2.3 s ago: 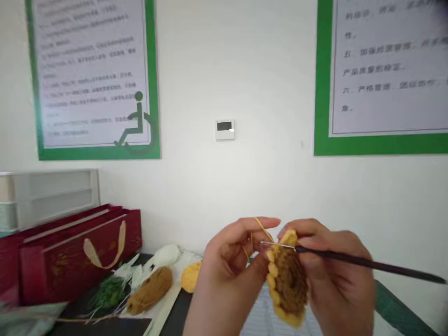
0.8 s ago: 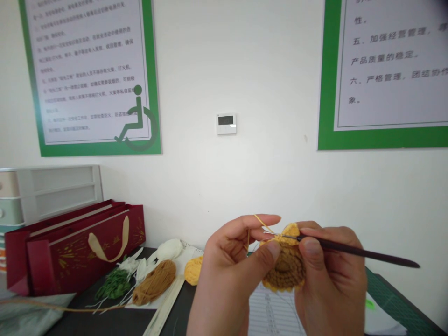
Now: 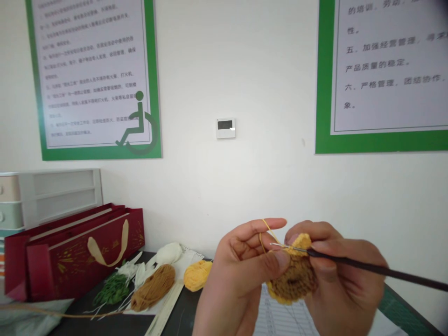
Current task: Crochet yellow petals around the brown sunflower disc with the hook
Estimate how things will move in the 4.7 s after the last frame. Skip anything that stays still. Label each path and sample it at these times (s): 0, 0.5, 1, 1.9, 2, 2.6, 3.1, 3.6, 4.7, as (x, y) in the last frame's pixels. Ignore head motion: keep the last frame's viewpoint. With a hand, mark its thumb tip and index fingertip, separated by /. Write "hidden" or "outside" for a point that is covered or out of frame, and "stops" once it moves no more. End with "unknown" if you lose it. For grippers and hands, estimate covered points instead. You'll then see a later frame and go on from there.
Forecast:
dark-handled crochet hook: (361, 265) (344, 237) (344, 276) (332, 229) (333, 229) (333, 233) (328, 229) (368, 250) (319, 292)
brown and yellow crocheted sunflower: (291, 273) (289, 284) (282, 264) (290, 274) (289, 274) (295, 272) (292, 275) (292, 274) (287, 259)
left hand: (292, 251)/(281, 221) (289, 255)/(282, 233) (287, 243)/(275, 217) (282, 244)/(275, 221) (282, 243)/(275, 222) (292, 251)/(281, 226) (289, 245)/(279, 225) (288, 244)/(278, 226) (291, 240)/(274, 216)
right hand: (314, 251)/(317, 249) (331, 235)/(327, 243) (289, 247)/(294, 250) (318, 232)/(312, 236) (314, 232)/(309, 235) (319, 239)/(316, 241) (328, 231)/(321, 234) (328, 251)/(324, 247) (298, 254)/(304, 247)

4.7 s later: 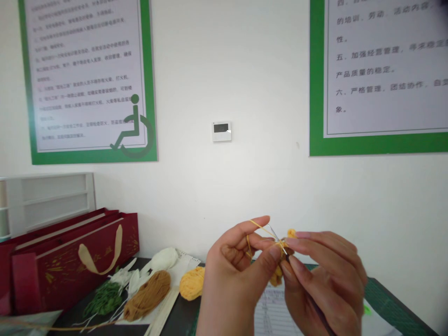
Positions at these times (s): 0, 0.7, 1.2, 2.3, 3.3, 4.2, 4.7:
dark-handled crochet hook: (309, 295) (317, 239) (332, 263) (351, 263) hidden (364, 267) (331, 236)
brown and yellow crocheted sunflower: (279, 263) (279, 257) (276, 271) (284, 270) (297, 286) (297, 298) (288, 299)
left hand: (284, 244)/(268, 220) (278, 243)/(275, 234) (270, 239)/(270, 225) (263, 237)/(251, 200) (307, 263)/(283, 220) (296, 262)/(278, 224) (291, 260)/(276, 228)
right hand: (290, 258)/(295, 250) (299, 229)/(300, 248) (289, 246)/(292, 247) (293, 247)/(294, 246) unknown

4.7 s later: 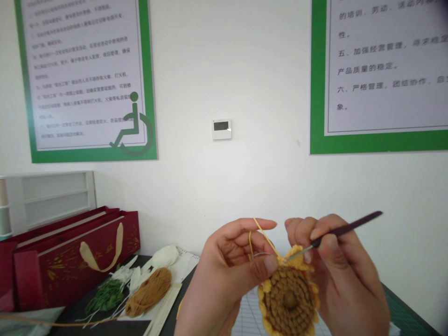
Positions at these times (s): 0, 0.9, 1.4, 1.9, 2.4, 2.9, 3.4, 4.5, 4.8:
dark-handled crochet hook: (332, 234) (330, 252) (324, 237) (343, 236) (363, 271) (325, 303) (332, 296) (323, 284) (321, 281)
brown and yellow crocheted sunflower: (288, 297) (290, 285) (282, 282) (278, 282) (276, 281) (276, 278) (282, 262) (281, 259) (273, 251)
left hand: (292, 259)/(276, 226) (291, 254)/(268, 208) (282, 251)/(266, 219) (279, 247)/(266, 219) (277, 243)/(262, 220) (275, 246)/(262, 221) (277, 244)/(281, 241) (279, 238)/(263, 214) (266, 235)/(260, 218)
right hand: (326, 235)/(319, 248) (293, 246)/(294, 249) (315, 241)/(306, 240) (324, 244)/(318, 240) (314, 259)/(314, 256) (292, 264)/(284, 273) (299, 259)/(292, 266) unknown

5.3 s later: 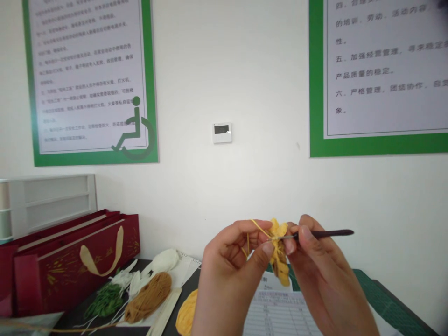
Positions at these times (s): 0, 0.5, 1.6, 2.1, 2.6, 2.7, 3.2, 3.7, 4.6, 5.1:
dark-handled crochet hook: (314, 234) hidden (318, 232) (314, 238) (311, 289) (333, 294) (376, 245) (356, 269) (359, 264) (353, 266)
brown and yellow crocheted sunflower: (279, 254) (292, 253) (278, 264) (273, 264) (289, 268) (293, 284) (283, 283) (278, 278) stops
left hand: (275, 242)/(270, 226) (297, 257)/(278, 221) (279, 244)/(268, 227) (271, 248)/(267, 237) (306, 269)/(284, 243) (305, 272)/(286, 253) (279, 256)/(270, 240) (272, 252)/(266, 236) (279, 252)/(271, 238) (279, 253)/(271, 238)

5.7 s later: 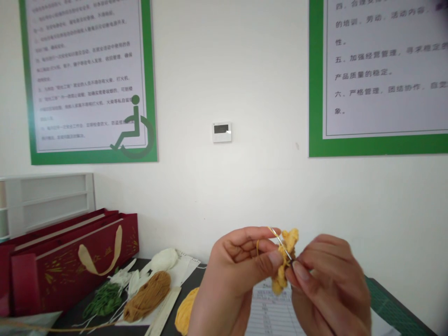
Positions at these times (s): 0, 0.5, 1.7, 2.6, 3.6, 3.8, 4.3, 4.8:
dark-handled crochet hook: (302, 278) (340, 242) (307, 230) (366, 224) (341, 224) (335, 224) (317, 227) (306, 231)
brown and yellow crocheted sunflower: (285, 260) (282, 296) (312, 279) (360, 269) (340, 270) (337, 269) (305, 270) (299, 284)
yellow yarn ball: (186, 312) (186, 312) (186, 312) (206, 317) (247, 283) stops
left hand: (290, 256)/(276, 234) (286, 268)/(277, 251) (239, 244)/(237, 220) (219, 293)/(218, 284) (218, 105)/(222, 103) (249, 191)/(250, 187) (298, 261)/(285, 232) (278, 247)/(276, 242)
right hand: (289, 262)/(294, 270) (332, 240)/(322, 250) (292, 233)/(294, 239) (340, 222)/(340, 228) (319, 223)/(318, 230) (314, 224)/(314, 231) (295, 229)/(293, 230) (288, 228)/(286, 236)

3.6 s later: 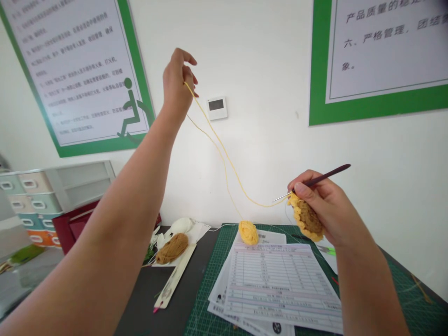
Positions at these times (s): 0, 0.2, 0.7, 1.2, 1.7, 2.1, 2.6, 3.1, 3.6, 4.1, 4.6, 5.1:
dark-handled crochet hook: (312, 182) (307, 182) (289, 185) (277, 189) (274, 191) (275, 190) (273, 194) (281, 194) (286, 204) (282, 228) (271, 203) (286, 195)
brown and yellow crocheted sunflower: (306, 217) (303, 216) (276, 218) (266, 226) (263, 228) (268, 228) (269, 235) (261, 231) (255, 231) (257, 227) (248, 236) (242, 235)
left hand: (200, 77)/(206, 75) (237, 162)/(239, 159) (271, 212)/(265, 193) (254, 203)/(254, 199) (252, 207)/(251, 207) (225, 192)/(223, 196) (206, 197)/(209, 212) (255, 211)/(240, 173) (250, 205)/(238, 176) (254, 215)/(253, 189) (248, 216)/(236, 176) (247, 214)/(235, 179)
right hand: (293, 183)/(294, 190) (288, 183)/(290, 191) (270, 188)/(271, 191) (261, 188)/(262, 195) (258, 192)/(259, 198) (261, 187)/(261, 197) (264, 194)/(262, 202) (262, 196)/(261, 200) (257, 202)/(255, 204) (262, 217)/(261, 213) (263, 208)/(257, 210) (280, 198)/(270, 202)

